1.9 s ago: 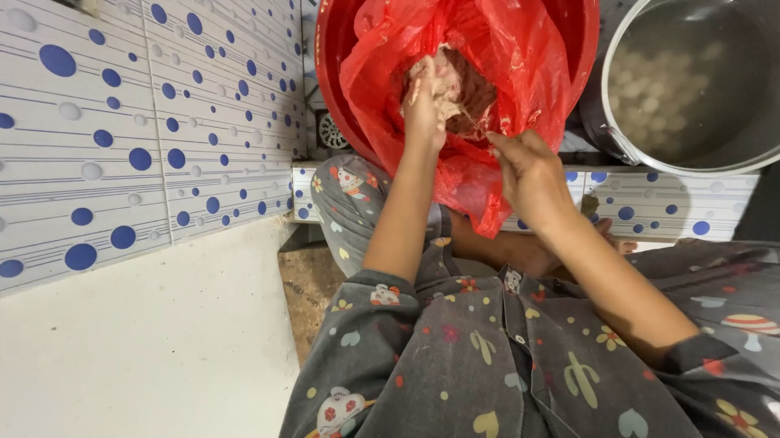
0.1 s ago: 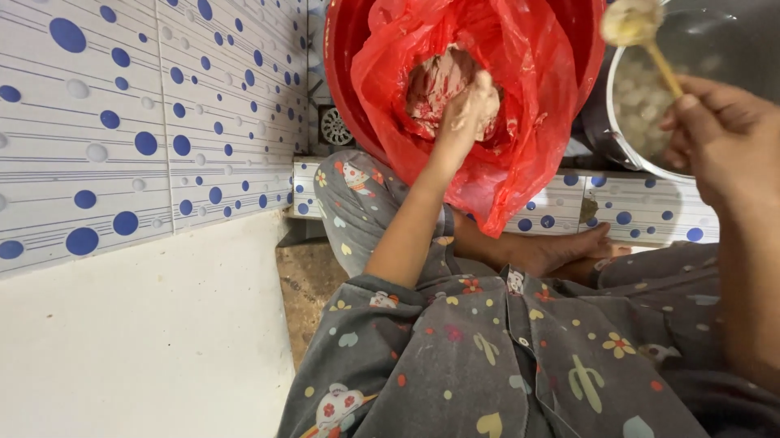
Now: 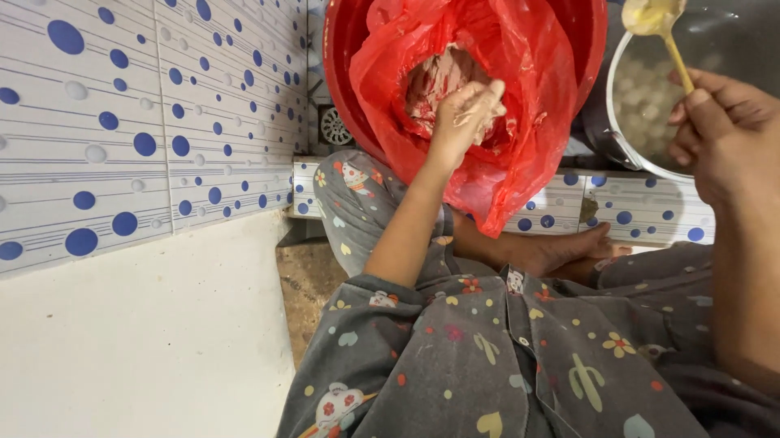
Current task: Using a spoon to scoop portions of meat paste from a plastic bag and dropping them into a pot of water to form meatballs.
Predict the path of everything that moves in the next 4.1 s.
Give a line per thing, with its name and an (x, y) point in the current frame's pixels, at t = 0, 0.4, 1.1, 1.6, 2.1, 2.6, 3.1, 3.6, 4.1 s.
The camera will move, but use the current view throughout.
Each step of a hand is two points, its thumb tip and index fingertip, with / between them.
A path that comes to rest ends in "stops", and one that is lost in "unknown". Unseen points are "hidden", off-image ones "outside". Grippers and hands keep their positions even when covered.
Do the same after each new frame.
gold spoon: (667, 36) (665, 36) (668, 33) (665, 33) (654, 39) (600, 64) (547, 96) (529, 120) (675, 73)
handful of pale meat paste: (483, 112) (482, 106) (488, 104) (491, 103) (491, 105) (496, 108) (501, 115) (492, 122) (479, 106)
pale meatball: hidden hidden hidden hidden hidden hidden (499, 103) (504, 113) (657, 61)
left hand: (497, 85)/(489, 109) (513, 114)/(499, 110) (520, 118)/(507, 97) (513, 102)/(506, 106) (526, 118)/(510, 108) (516, 103)/(517, 106) (541, 119)/(528, 114) (500, 122)/(500, 125) (475, 107)/(475, 115)
right hand: (690, 89)/(672, 75) (688, 84)/(670, 70) (690, 84)/(671, 68) (688, 85)/(670, 70) (677, 89)/(660, 75) (635, 115)/(622, 110) (594, 149)/(582, 126) (568, 151)/(553, 144) (691, 106)/(682, 97)

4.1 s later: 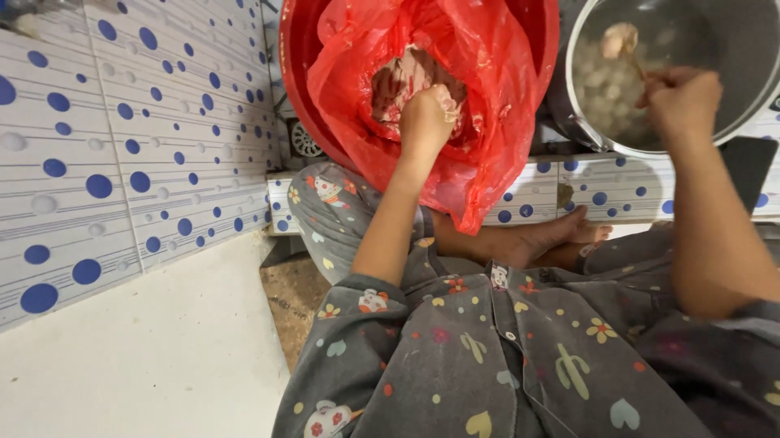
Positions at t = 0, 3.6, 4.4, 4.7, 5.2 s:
gold spoon: (631, 55) (732, 70) (567, 100) (558, 99) (560, 98)
handful of pale meat paste: (445, 107) (424, 104) (443, 125) (435, 116) (438, 106)
left hand: (441, 109)/(441, 116) (429, 87)/(424, 78) (420, 74)/(416, 86) (456, 102)/(439, 90) (454, 76)/(453, 92)
right hand: (651, 86)/(641, 77) (774, 110)/(765, 99) (604, 147)/(596, 136) (595, 146)/(588, 133) (596, 143)/(588, 128)

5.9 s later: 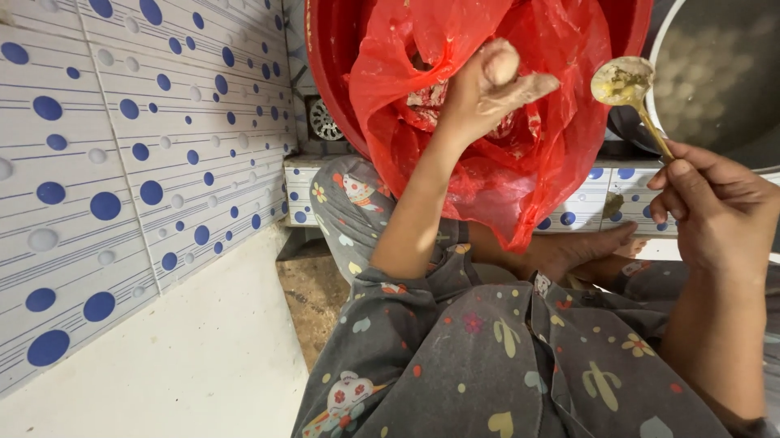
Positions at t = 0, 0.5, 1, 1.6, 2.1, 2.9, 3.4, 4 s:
gold spoon: (639, 106) (516, 94) (678, 46) (649, 62) (592, 80) (544, 95) (727, 43) (715, 83)
handful of pale meat paste: (500, 75) (502, 67) (503, 68) (501, 72) (511, 77) (506, 100) (491, 87) (477, 80)
pale meatball: hidden hidden hidden hidden hidden (512, 87) (704, 16) hidden
left hand: (525, 73)/(525, 60) (534, 78)/(529, 76) (535, 65)/(507, 92) (552, 79)/(512, 94) (554, 96)/(539, 76) (513, 94)/(511, 104) (492, 83)/(487, 92) (483, 74)/(467, 91)
right hand: (675, 161)/(667, 142) (585, 151)/(574, 130) (699, 127)/(693, 95) (678, 135)/(674, 108) (649, 146)/(632, 120) (588, 142)/(573, 123) (750, 88)/(740, 77) (727, 113)/(720, 106)

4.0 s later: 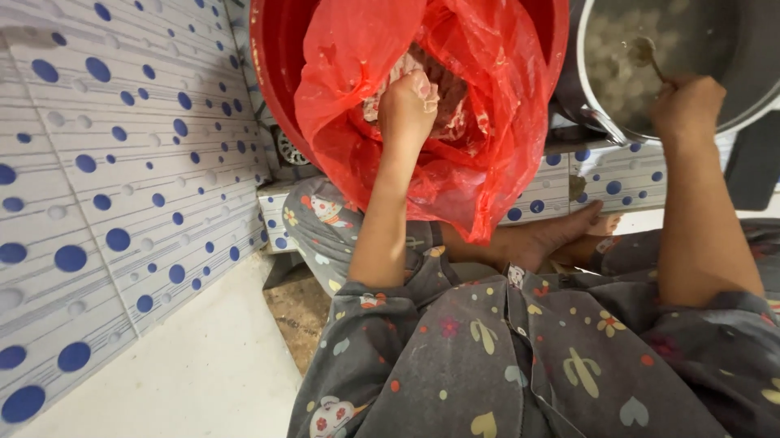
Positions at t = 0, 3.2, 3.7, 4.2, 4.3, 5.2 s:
gold spoon: (652, 63) (766, 79) (588, 131) outside outside outside
handful of pale meat paste: (424, 92) (413, 159) (439, 123) (462, 115) (460, 111) (442, 124)
left hand: (429, 86)/(416, 104) (387, 128)/(402, 67) (470, 91)/(437, 98) (484, 83)/(481, 83) (491, 92)/(481, 71) (463, 97)/(460, 98)
right hand: (669, 89)/(661, 84) outside (675, 187)/(638, 162) outside outside outside

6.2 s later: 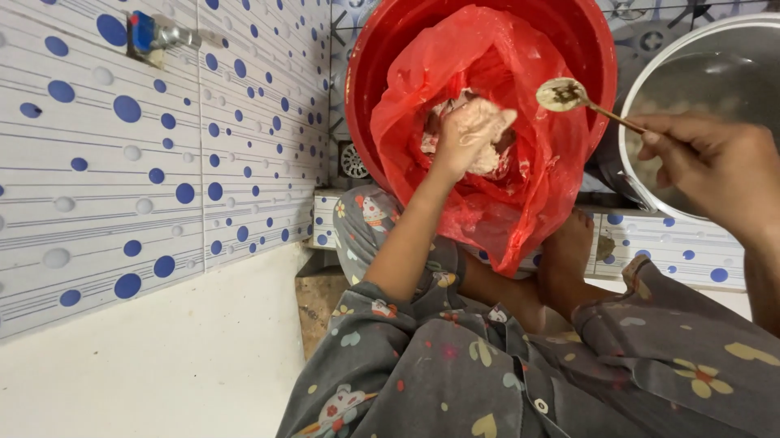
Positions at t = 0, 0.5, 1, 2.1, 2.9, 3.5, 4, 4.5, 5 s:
gold spoon: (587, 103) (581, 97) (584, 94) (540, 93) (534, 121) (694, 116) (680, 132) (716, 118) (702, 115)
handful of pale meat paste: (484, 137) (490, 135) (494, 127) (495, 122) (501, 143) (467, 120) (460, 121) (472, 134) (464, 148)
pale meatball: hidden hidden hidden (496, 109) (510, 114) (675, 108) hidden hidden hidden
left hand: (509, 119)/(500, 129) (522, 129)/(508, 115) (524, 133)/(513, 99) (535, 122)/(521, 100) (511, 124)/(513, 114) (483, 133)/(479, 129) (473, 154)/(465, 147) (470, 125)/(472, 119) (439, 109)/(462, 102)
right hand: (653, 139)/(635, 115) (642, 133)/(625, 118) (645, 126)/(629, 110) (612, 138)/(578, 114) (583, 143)/(569, 142) (720, 144)/(709, 133) (706, 154)/(693, 150) (740, 143)/(729, 135) (730, 140)/(717, 129)

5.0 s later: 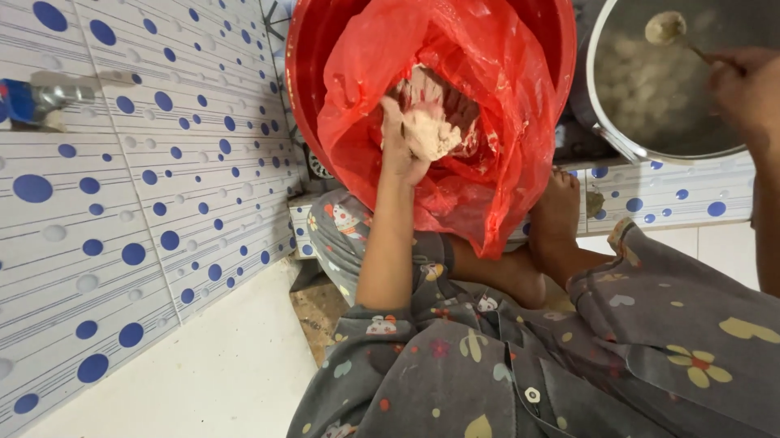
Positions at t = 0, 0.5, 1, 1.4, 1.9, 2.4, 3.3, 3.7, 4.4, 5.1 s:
gold spoon: (682, 40) (664, 19) (678, 11) (682, 8) (675, 10) (674, 8) (652, 1) (565, 43) (485, 93) (653, 28)
handful of pale meat paste: (429, 133) (430, 123) (446, 117) (448, 123) (451, 119) (448, 119) (448, 113) (452, 109) (467, 122) (457, 101)
pale meatball: hidden hidden hidden hidden hidden hidden hidden hidden (456, 91) (626, 15)
left hand: (392, 98)/(417, 82) (456, 102)/(432, 106) (440, 73)/(450, 77) (476, 112)/(460, 101) (474, 106)/(470, 100) (479, 113)/(464, 102) (458, 95)/(463, 98) (485, 107)/(473, 88) (495, 94)/(488, 86) (472, 95)/(451, 110)
right hand: (717, 63)/(701, 54) (712, 46)/(702, 36) (680, 83)/(682, 70) (560, 185)/(555, 175) (536, 213)/(531, 192) (538, 214)/(531, 196) (581, 182)/(577, 157) (628, 107)/(606, 87) (568, 136)/(527, 109) (691, 64)/(676, 60)

